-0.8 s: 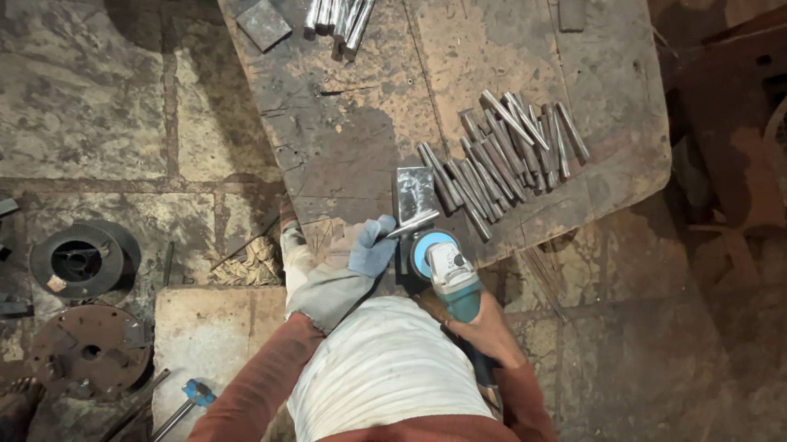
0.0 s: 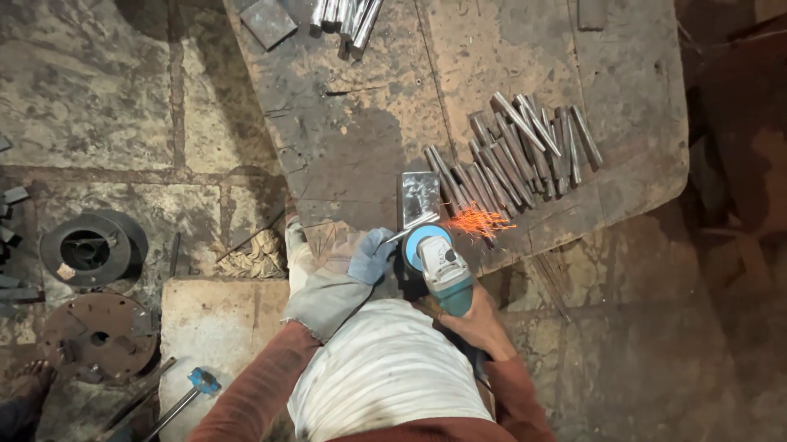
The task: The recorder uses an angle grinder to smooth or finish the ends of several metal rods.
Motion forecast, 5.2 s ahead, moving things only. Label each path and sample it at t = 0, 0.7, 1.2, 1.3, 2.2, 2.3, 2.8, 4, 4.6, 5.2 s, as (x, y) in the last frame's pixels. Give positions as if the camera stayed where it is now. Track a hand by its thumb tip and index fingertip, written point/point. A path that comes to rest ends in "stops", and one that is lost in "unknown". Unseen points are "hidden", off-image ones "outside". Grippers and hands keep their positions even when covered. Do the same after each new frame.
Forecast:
teal angle grinder with blue disc: (448, 275) (456, 279) (449, 270) (448, 267) (452, 270) (449, 270) (447, 265) (451, 258) (461, 255) (471, 264)
shiny tapered metal rod: (411, 228) (410, 226) (406, 226) (406, 224) (403, 232) (401, 233) (399, 227) (398, 222) (387, 209) (344, 231)
left hand: (392, 241)/(392, 242) (393, 239)/(388, 238) (393, 239)/(390, 236) (391, 237)/(394, 231) (388, 240)/(389, 240) (386, 240)/(388, 241) (384, 235)/(389, 233) (385, 231)/(385, 232) (386, 225)/(385, 236) (324, 231)/(324, 240)
right hand: (441, 315)/(451, 277) (447, 319)/(455, 290) (441, 309)/(450, 284) (441, 309)/(450, 284) (445, 311)/(452, 284) (443, 310)/(451, 282) (440, 305)/(446, 288) (442, 298)/(450, 273) (448, 294)/(455, 281) (454, 300)/(462, 287)

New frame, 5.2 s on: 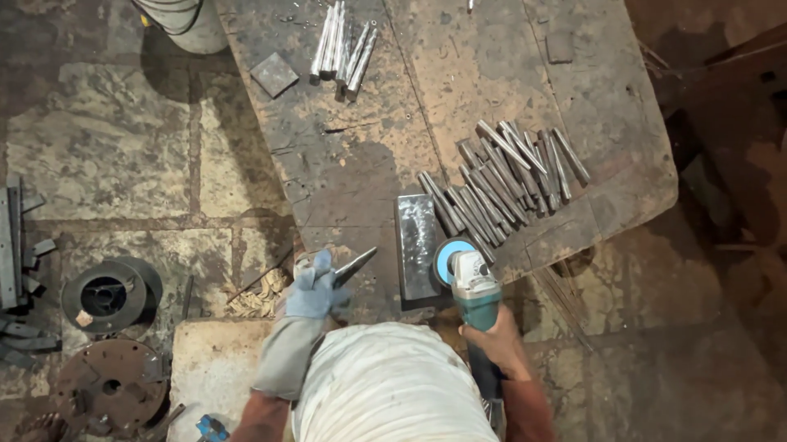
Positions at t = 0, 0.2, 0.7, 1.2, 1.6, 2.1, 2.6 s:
teal angle grinder with blue disc: (476, 291) (476, 291) (481, 292) (482, 277) (481, 268) (474, 263) (469, 259)
shiny tapered metal rod: (352, 266) (366, 265) (412, 261) (412, 265) stops
left hand: (333, 267)/(333, 276) (339, 269)/(352, 275) (384, 266)/(385, 265) (390, 262)/(393, 281) (390, 266)/(394, 291) stops
right hand: (462, 328)/(469, 315) (463, 327)/(470, 314) (467, 328)/(474, 318) (469, 316)/(478, 292) (472, 307)/(479, 286) (465, 304)/(476, 293) (464, 300)/(479, 281)

